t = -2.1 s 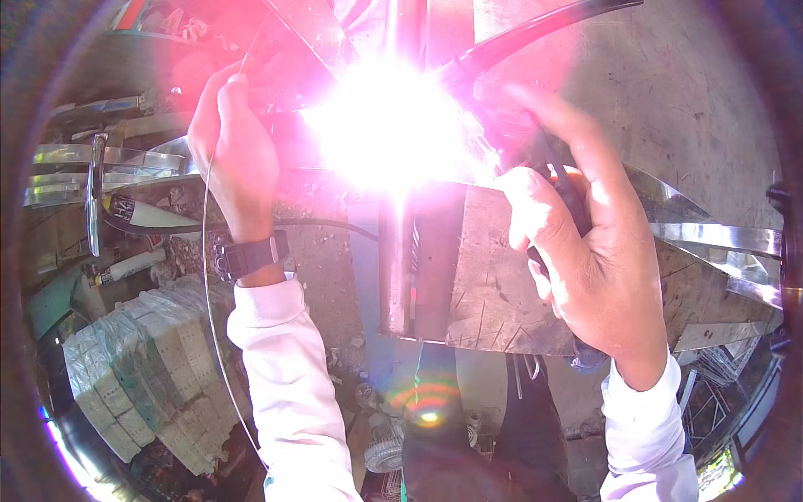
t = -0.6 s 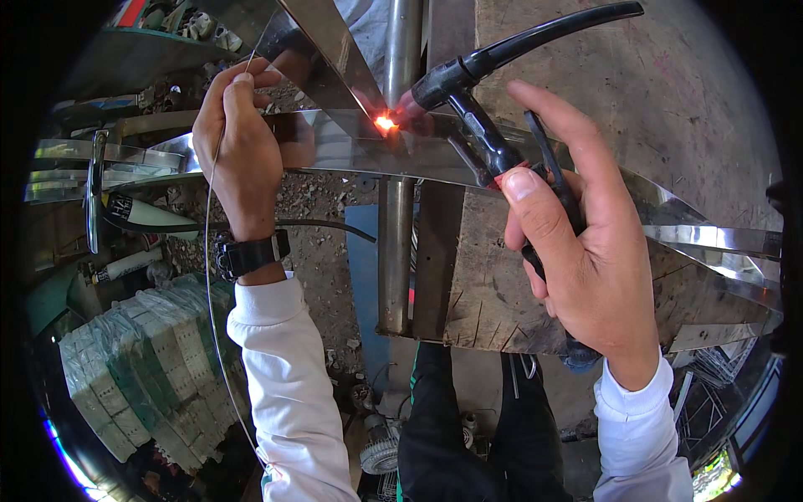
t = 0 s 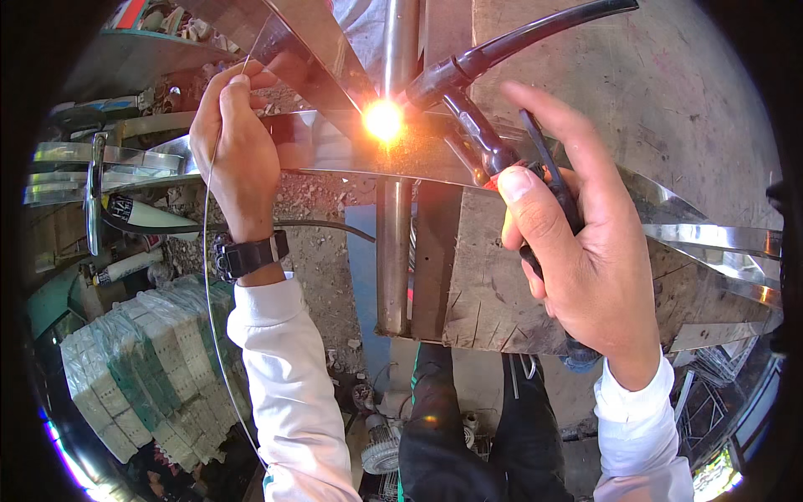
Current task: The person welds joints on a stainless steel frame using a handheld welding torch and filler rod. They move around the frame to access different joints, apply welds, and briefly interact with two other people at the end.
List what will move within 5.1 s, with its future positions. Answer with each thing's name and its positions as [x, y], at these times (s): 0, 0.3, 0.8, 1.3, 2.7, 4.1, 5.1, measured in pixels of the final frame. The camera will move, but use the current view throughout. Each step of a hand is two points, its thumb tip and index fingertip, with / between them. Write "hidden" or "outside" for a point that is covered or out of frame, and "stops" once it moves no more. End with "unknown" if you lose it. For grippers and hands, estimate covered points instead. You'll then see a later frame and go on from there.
black and red TIG welding torch: [494, 149] [500, 147] [512, 142] [504, 144] [511, 146] [598, 171] [630, 89]
thin metal filler rod: [206, 232] [210, 228] [208, 227] [207, 231] [211, 230] [211, 236] [221, 247]
right hand: [518, 175]/[513, 98] [521, 173]/[519, 95] [523, 171]/[520, 93] [521, 169]/[516, 97] [544, 169]/[536, 88] [639, 215]/[628, 129] [633, 141]/[645, 54]

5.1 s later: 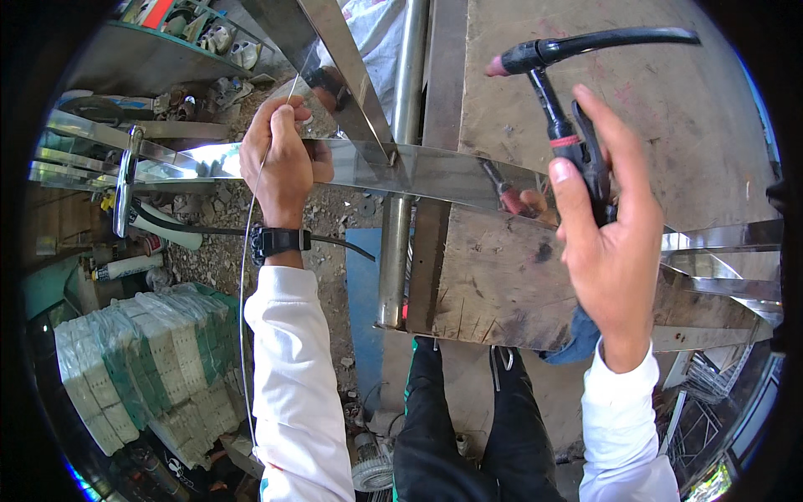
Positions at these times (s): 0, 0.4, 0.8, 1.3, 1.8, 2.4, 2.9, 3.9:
black and red TIG welding torch: [560, 125] [474, 173] [470, 166] [471, 170] [471, 171] [471, 169] [482, 166] [472, 168]
thin metal filler rod: [245, 245] [241, 237] [242, 227] stops
right hand: [560, 162]/[575, 96] [494, 194]/[501, 138] [487, 188]/[494, 133] stops

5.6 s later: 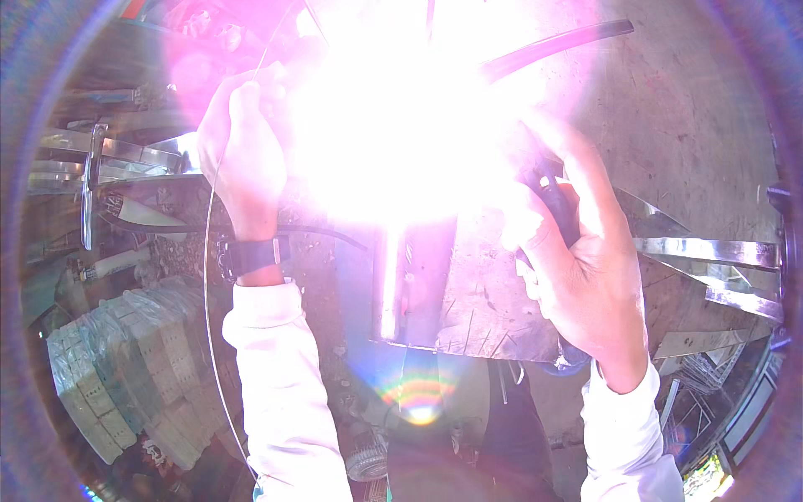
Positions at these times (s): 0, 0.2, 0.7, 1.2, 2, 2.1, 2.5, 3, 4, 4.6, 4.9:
black and red TIG welding torch: [521, 161] [505, 149] [512, 147] [522, 145] [512, 144] [513, 144] [515, 143] [517, 140] [504, 147] [513, 146] [518, 145]
thin metal filler rod: [207, 233] [217, 223] [219, 221] [218, 220] [222, 219] [222, 219] [223, 219] [180, 248] [389, 314] stops
left hand: [250, 85]/[273, 72] [259, 78]/[279, 66] [262, 76]/[283, 65] [261, 74]/[281, 64] [265, 75]/[285, 63] [266, 75]/[283, 65] [269, 73]/[289, 63] [177, 159]/[214, 113] [397, 217]/[397, 198] stops
right hand: [519, 190]/[527, 107] [525, 182]/[534, 105] [532, 176]/[536, 104] [531, 178]/[536, 104] [533, 175]/[537, 103] [531, 176]/[535, 105] [535, 172]/[540, 102] [539, 165]/[541, 104] [523, 175]/[530, 112] unknown

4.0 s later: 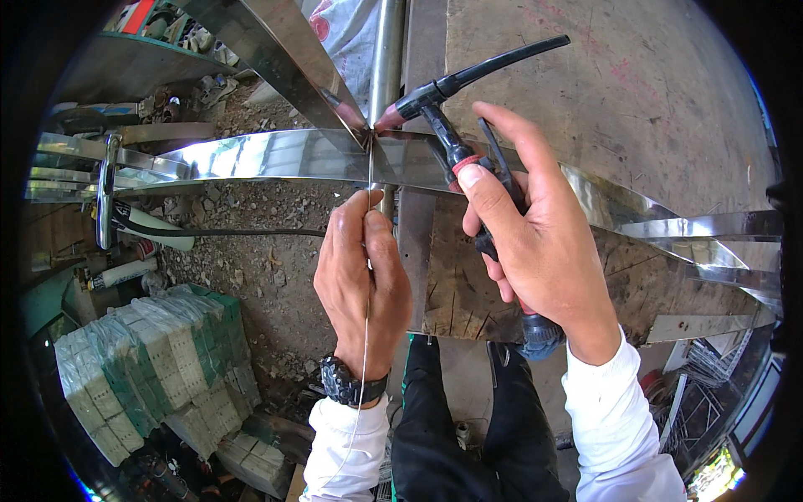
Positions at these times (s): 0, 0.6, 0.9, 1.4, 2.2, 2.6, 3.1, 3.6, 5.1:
black and red TIG welding torch: [455, 148] [464, 146] [469, 144] [455, 147] [456, 146] [456, 147] [467, 148] [530, 363] hidden
thin metal filler rod: [368, 307] [368, 306] [368, 306] [367, 307] [361, 306] [346, 316] [293, 431] outside [100, 284]
left hand: [370, 219]/[372, 203] [369, 216]/[370, 200] [365, 217]/[370, 202] [368, 214]/[370, 200] [366, 212]/[371, 196] [359, 226]/[368, 207] [287, 371]/[314, 371] [324, 487]/[342, 485] [110, 194]/[124, 191]

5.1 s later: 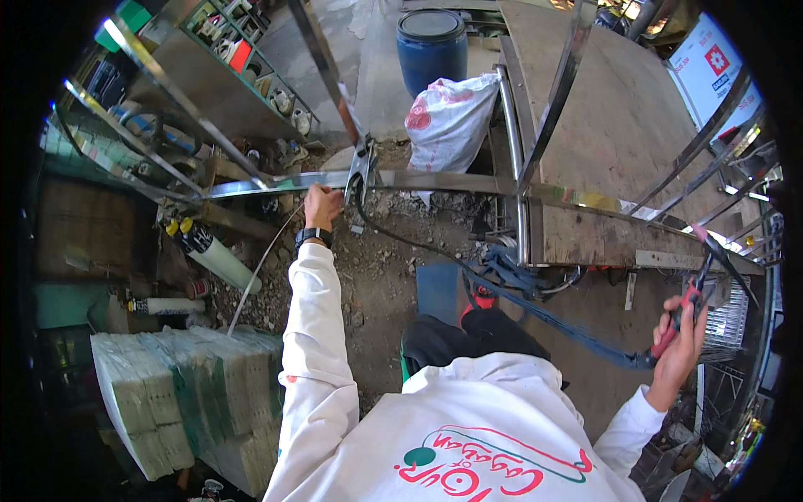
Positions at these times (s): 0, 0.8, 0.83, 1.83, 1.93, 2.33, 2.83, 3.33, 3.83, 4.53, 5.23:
black and red TIG welding torch: [691, 295] [473, 178] [460, 172] [410, 176] stops
thin metal filler rod: [265, 256] [304, 204] [300, 204] [304, 209] [304, 209] [305, 206] [306, 206] [306, 206] [306, 199] [377, 221] [375, 216]
left hand: [316, 183]/[329, 187] [322, 159]/[335, 165] [321, 159]/[334, 165] [332, 162]/[337, 165] [331, 163]/[336, 166] [331, 163]/[335, 166] [330, 163]/[332, 166] [330, 162]/[330, 165] [322, 172]/[321, 175] [380, 207]/[379, 207] [379, 201]/[380, 202]
right hand: [691, 305]/[691, 285] [481, 196]/[483, 169] [471, 187]/[475, 160] [416, 183]/[417, 163] [413, 183]/[415, 163] [413, 182]/[417, 163] [414, 181]/[418, 165] [413, 179]/[421, 164] [414, 181]/[422, 165] stops

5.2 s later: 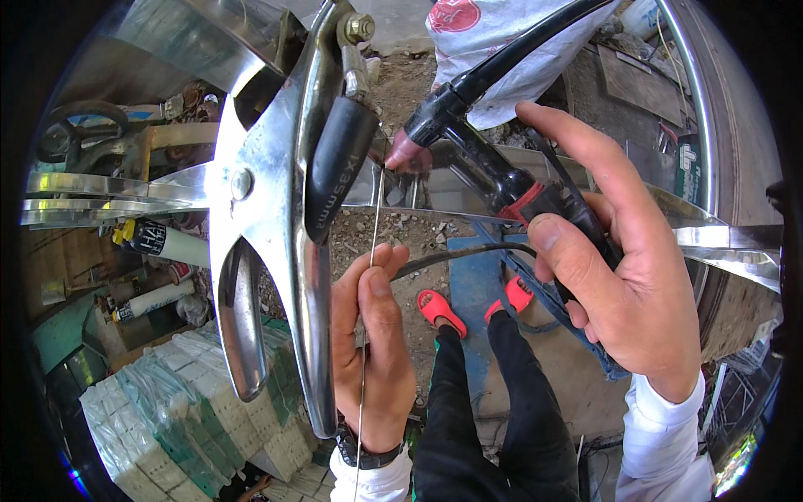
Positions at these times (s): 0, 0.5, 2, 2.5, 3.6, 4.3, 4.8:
thin metal filler rod: [366, 326] [364, 325] [326, 429] [162, 316] [173, 271] [177, 265] [171, 269]
left hand: [371, 273]/[378, 250] [369, 275]/[379, 252] [312, 434]/[339, 416] [152, 298]/[168, 274] [190, 122]/[214, 124] [197, 121]/[220, 123] [202, 122]/[225, 125]

